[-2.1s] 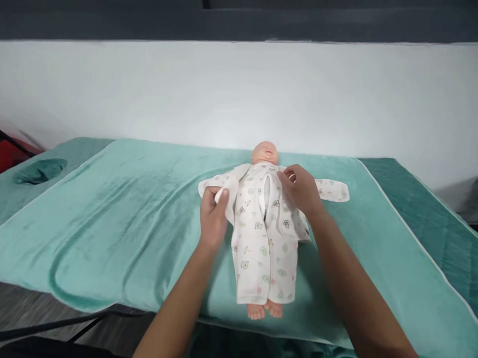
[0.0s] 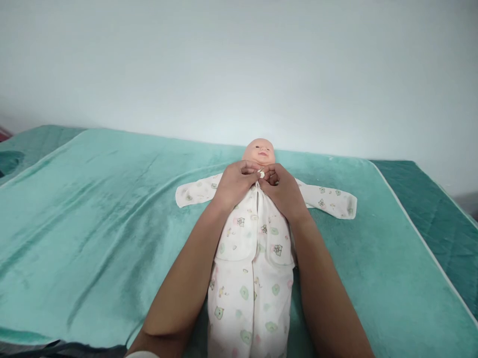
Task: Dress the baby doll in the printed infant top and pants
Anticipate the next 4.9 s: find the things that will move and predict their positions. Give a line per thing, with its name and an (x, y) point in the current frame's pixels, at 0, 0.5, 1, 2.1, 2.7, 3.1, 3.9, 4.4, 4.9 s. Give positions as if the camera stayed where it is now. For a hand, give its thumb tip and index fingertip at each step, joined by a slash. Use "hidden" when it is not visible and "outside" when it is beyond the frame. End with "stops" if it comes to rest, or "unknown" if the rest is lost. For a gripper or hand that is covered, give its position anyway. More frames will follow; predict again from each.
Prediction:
left hand: (262, 175)/(263, 171) (260, 178)/(263, 171) (256, 173)/(261, 174) (253, 188)/(254, 191) (258, 192)/(255, 197) (257, 193)/(258, 196) (260, 196)/(259, 194) (258, 203)/(258, 208) (251, 225)/(251, 230)
right hand: (261, 180)/(262, 176) (263, 184)/(262, 175) (269, 180)/(266, 179) (258, 196)/(269, 196) (269, 195)/(272, 202) (264, 196)/(265, 197) (258, 209)/(260, 195) (264, 227)/(270, 228) (267, 230)/(266, 236)

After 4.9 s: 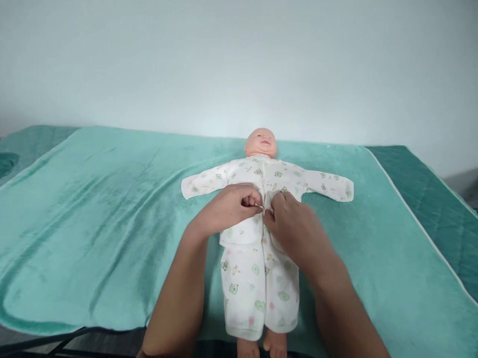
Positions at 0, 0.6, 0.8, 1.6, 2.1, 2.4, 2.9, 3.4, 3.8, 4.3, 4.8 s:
left hand: (258, 207)/(259, 211) (264, 205)/(260, 208) (266, 204)/(260, 207) (266, 207)/(259, 208) (264, 212)/(260, 209) (255, 213)/(260, 210) (252, 212)/(260, 205) (261, 213)/(262, 213) (266, 207)/(252, 221) (206, 193)/(204, 175) (181, 195)/(182, 177)
right hand: (274, 212)/(273, 217) (273, 208)/(283, 219) (268, 203)/(275, 216) (263, 196)/(270, 211) (264, 194)/(272, 206) (265, 195)/(272, 208) (265, 194)/(271, 207) (269, 196)/(275, 208) (274, 186)/(271, 178) (302, 196)/(306, 178) (331, 215)/(341, 202)

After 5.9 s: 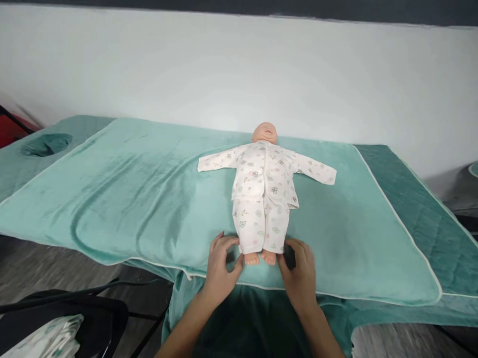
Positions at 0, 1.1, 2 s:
left hand: (239, 252)/(241, 242) (240, 174)/(244, 177) (241, 158)/(240, 153)
right hand: (282, 250)/(284, 243) (288, 179)/(284, 176) (289, 194)/(289, 191)

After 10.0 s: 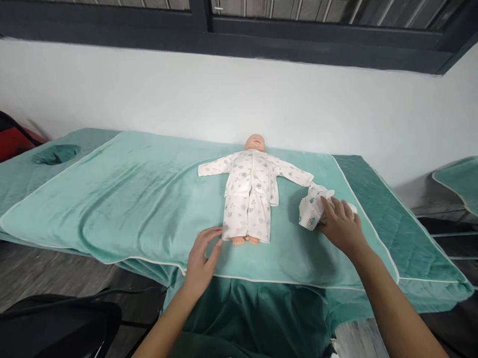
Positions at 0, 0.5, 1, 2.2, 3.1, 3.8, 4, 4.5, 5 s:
left hand: (221, 242)/(223, 233) (241, 238)/(240, 217) (241, 240)/(237, 218) (238, 244)/(240, 238) (252, 150)/(256, 150) stops
right hand: (322, 220)/(322, 199) (256, 247)/(251, 224) (264, 244)/(251, 228) (251, 245)/(250, 236) (258, 154)/(254, 153) (257, 156)/(254, 153) (258, 155)/(255, 153) (259, 155)/(255, 153) (258, 155)/(254, 147)

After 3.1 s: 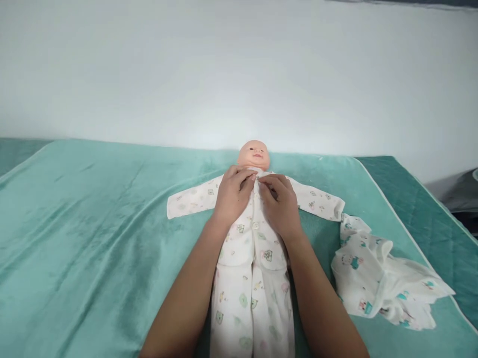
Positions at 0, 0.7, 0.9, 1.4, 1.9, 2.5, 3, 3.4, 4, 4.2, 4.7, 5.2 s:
left hand: (253, 177)/(261, 175) (252, 179)/(257, 177) (252, 179)/(257, 177) (252, 178)/(256, 179) (255, 180)/(261, 179) (255, 183)/(258, 187) (254, 198)/(255, 195) (258, 199)/(259, 192) (255, 200)/(260, 195) stops
right hand: (265, 187)/(258, 183) (263, 186)/(257, 181) (264, 186)/(258, 181) (266, 186)/(259, 182) (266, 187)/(258, 172) (271, 186)/(263, 179) (268, 201)/(259, 199) (268, 202)/(259, 201) (268, 204)/(257, 200) (268, 203)/(257, 199) (267, 203)/(256, 199) (266, 204)/(255, 202)

